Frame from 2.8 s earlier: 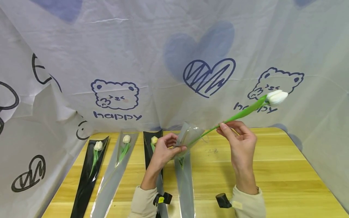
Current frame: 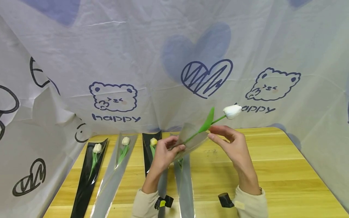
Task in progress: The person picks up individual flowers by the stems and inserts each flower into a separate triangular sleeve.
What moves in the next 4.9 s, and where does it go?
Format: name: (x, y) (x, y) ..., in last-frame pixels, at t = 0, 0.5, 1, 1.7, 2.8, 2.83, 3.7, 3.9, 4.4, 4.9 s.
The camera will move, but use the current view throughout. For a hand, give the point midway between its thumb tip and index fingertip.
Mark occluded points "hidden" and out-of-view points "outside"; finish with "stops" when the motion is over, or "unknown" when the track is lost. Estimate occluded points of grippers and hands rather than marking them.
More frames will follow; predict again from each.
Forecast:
white tulip with green stem and leaf: (204, 127) (206, 128) (210, 130) (200, 136) (200, 136) (200, 136) (191, 134) (189, 132) (191, 136) (188, 138)
translucent gray triangular sleeve: (186, 143) (186, 143) (188, 146) (184, 152) (184, 149) (184, 149) (180, 147) (180, 148) (183, 154) (185, 154)
left hand: (183, 143) (183, 143) (186, 146) (187, 145) (186, 149) (186, 149) (182, 143) (182, 143) (183, 141) (178, 137)
right hand: (208, 130) (218, 124) (219, 125) (209, 128) (210, 129) (210, 130) (211, 129) (212, 124) (204, 129) (198, 131)

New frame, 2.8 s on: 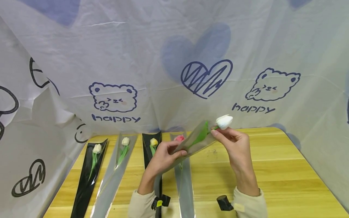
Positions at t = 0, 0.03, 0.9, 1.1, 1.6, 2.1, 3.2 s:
white tulip with green stem and leaf: (200, 137) (200, 137) (191, 134) (189, 133) (191, 137) (188, 139) (206, 147)
translucent gray triangular sleeve: (184, 149) (184, 149) (180, 148) (180, 149) (183, 155) (185, 155) (209, 162)
left hand: (186, 149) (186, 149) (182, 143) (182, 143) (183, 141) (178, 137) (200, 148)
right hand: (210, 130) (210, 130) (211, 130) (212, 125) (204, 130) (198, 131) (219, 129)

